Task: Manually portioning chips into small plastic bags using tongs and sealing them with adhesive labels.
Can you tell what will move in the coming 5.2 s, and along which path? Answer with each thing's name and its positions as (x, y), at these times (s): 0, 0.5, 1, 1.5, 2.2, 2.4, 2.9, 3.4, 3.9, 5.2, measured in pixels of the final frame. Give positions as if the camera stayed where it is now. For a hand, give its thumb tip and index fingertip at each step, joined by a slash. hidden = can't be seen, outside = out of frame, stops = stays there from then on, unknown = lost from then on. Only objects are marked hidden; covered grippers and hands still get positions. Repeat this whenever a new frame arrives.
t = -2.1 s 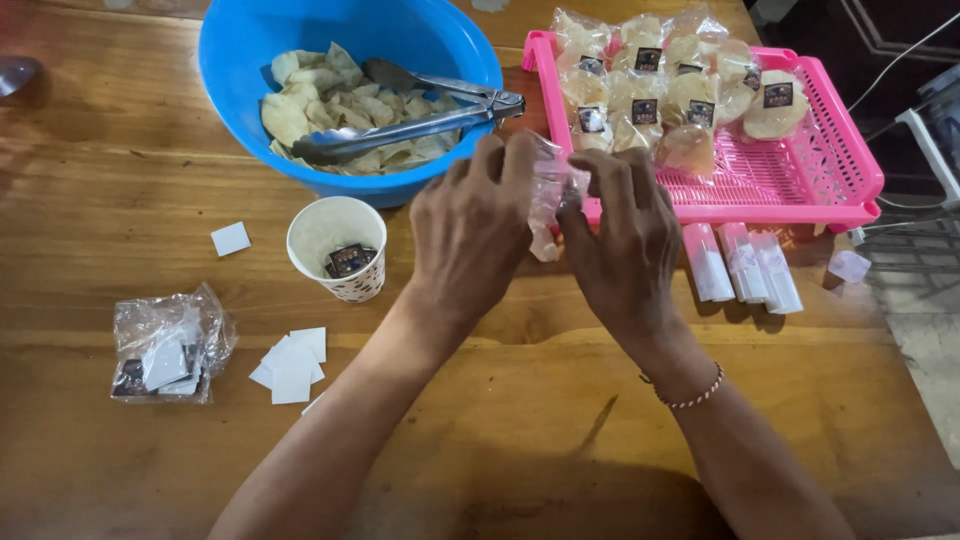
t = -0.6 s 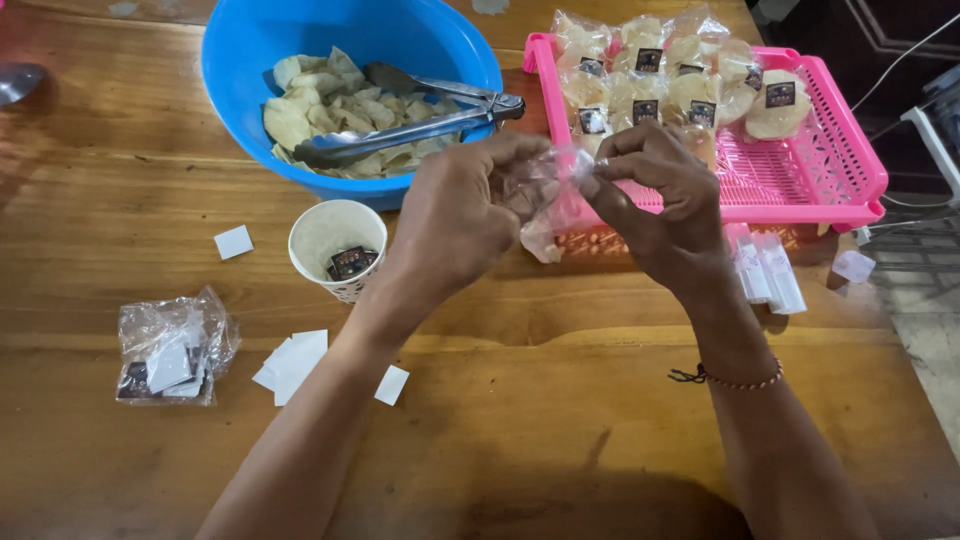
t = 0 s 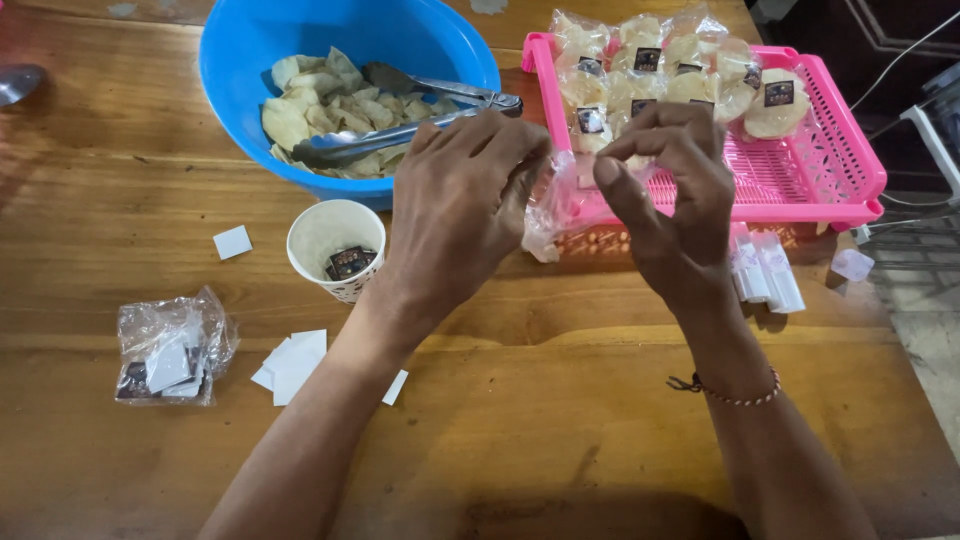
small clear plastic bag: (561, 189) (557, 195) (567, 180) (582, 178) (569, 203) (576, 180) (573, 170) (564, 178) (580, 186) (200, 19)
left hand: (543, 152)/(540, 150) (540, 160)/(548, 147) (530, 145)/(535, 142) (557, 159)/(558, 154) (544, 185)/(546, 199) (547, 191)/(544, 190) (539, 188)/(549, 179) (531, 190)/(540, 186) (541, 224)/(571, 189) outside/(86, 45)
right hand: (604, 164)/(613, 168) (579, 175)/(581, 179) (606, 154)/(613, 146) (583, 194)/(605, 158) (580, 198)/(588, 197) (576, 198)/(577, 163) (594, 193)/(590, 169) (587, 203)/(597, 173) (599, 198)/(598, 198) (406, 157)/(435, 62)

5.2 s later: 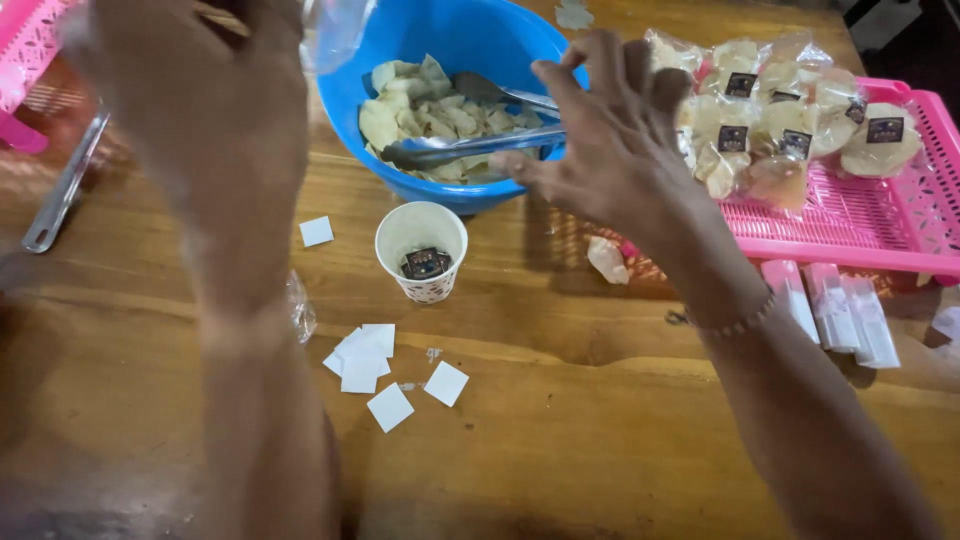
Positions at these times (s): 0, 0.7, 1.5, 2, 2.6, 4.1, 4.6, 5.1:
small clear plastic bag: (339, 30) (374, 40) (375, 54) (385, 46) (440, 67) (504, 120) (419, 81) (464, 56)
metal tongs: (495, 127) (486, 127) (523, 85) (537, 92) (669, 116) (645, 179) (601, 147) (592, 111)
pale yellow chip: hidden hidden hidden (440, 75) (522, 48) hidden (429, 79) (443, 52)
left hand: outside/(243, 50) (312, 13)/(307, 36) (318, 39)/(305, 65) (337, 23)/(328, 42) (392, 53)/(400, 60) (450, 141)/(467, 150) (468, 109)/(486, 119) (475, 107)/(494, 22)
right hand: (497, 170)/(536, 79) (481, 157)/(528, 111) (522, 109)/(542, 68) (538, 110)/(557, 96) (689, 150)/(715, 101) (673, 172)/(675, 171) (594, 169)/(633, 132) (608, 145)/(625, 118)

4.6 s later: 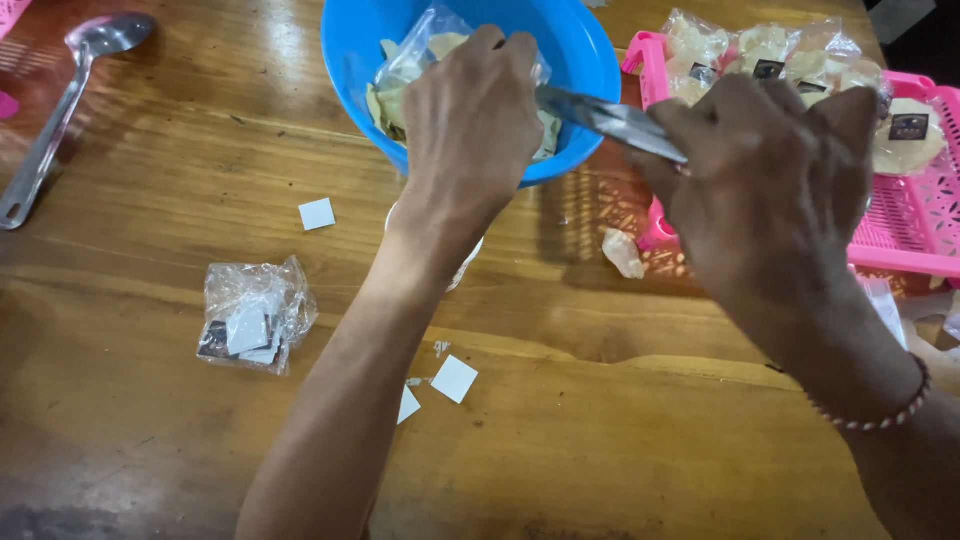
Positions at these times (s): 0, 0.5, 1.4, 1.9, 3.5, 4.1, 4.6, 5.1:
small clear plastic bag: (435, 48) (485, 22) (543, 39) (585, 66) hidden hidden (460, 46) (460, 71)
metal tongs: (630, 129) (622, 89) (646, 58) (645, 69) (629, 83) (528, 67) (628, 55) (611, 100)
pale yellow chip: (447, 46) (463, 16) hidden hidden hidden hidden hidden hidden
pale yellow chip: hidden hidden hidden hidden hidden hidden outside (472, 39)
left hand: (486, 82)/(506, 94) (493, 81)/outside (565, 77)/(571, 64) (565, 46)/(538, 66) unknown
right hand: (621, 154)/(666, 114) (638, 127)/(657, 99) (641, 98)/(691, 42) (633, 92)/(667, 33) (621, 121)/(638, 71) (528, 78)/(542, 43) (648, 100)/(659, 55) (637, 139)/(654, 90)

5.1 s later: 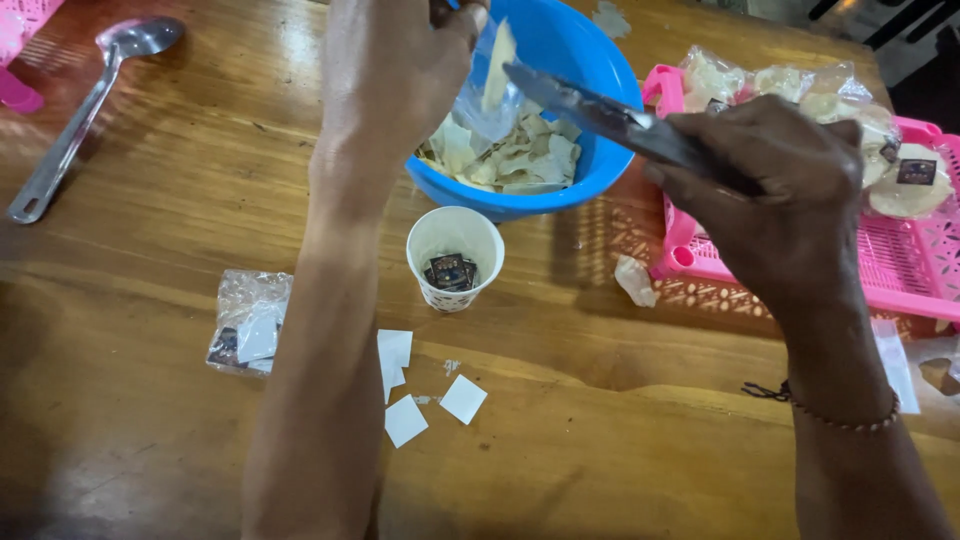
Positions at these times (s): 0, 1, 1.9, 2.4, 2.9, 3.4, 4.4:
small clear plastic bag: (485, 93) (550, 117) (552, 120) (565, 127) (560, 132) (553, 111) hidden
metal tongs: (630, 129) (624, 134) (633, 141) (629, 158) (633, 142) (638, 154) (629, 153)
left hand: (474, 4)/(448, 14) (518, 74)/(530, 85) (530, 71)/(539, 77) (537, 79)/(552, 85) (548, 76)/(560, 78) (542, 45)/(556, 39) (570, 90)/(584, 72)
right hand: (654, 168)/(673, 122) (636, 174)/(659, 139) (645, 166)/(654, 146) (630, 185)/(662, 154) (648, 170)/(663, 157) (649, 188)/(668, 154) (633, 171)/(651, 179)

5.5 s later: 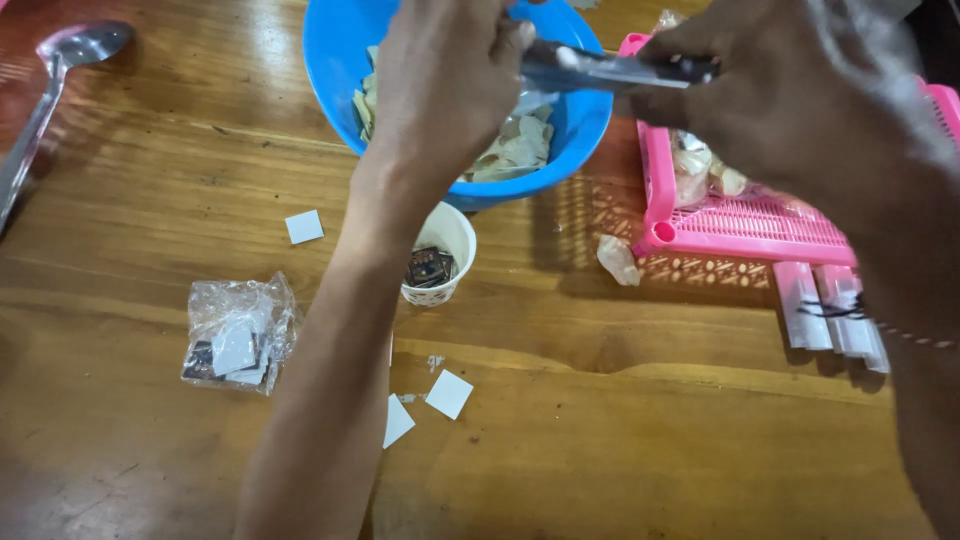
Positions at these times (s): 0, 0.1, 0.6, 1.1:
small clear plastic bag: (533, 87) (525, 79) (493, 73) (463, 52)
metal tongs: (607, 69) (612, 54) (590, 81) (647, 91)
left hand: (519, 24)/(493, 44) (509, 17)/(477, 36) (442, 22)/(445, 34) outside
right hand: (624, 89)/(638, 78) (623, 78)/(652, 54) (601, 109)/(639, 113) (670, 156)/(707, 70)

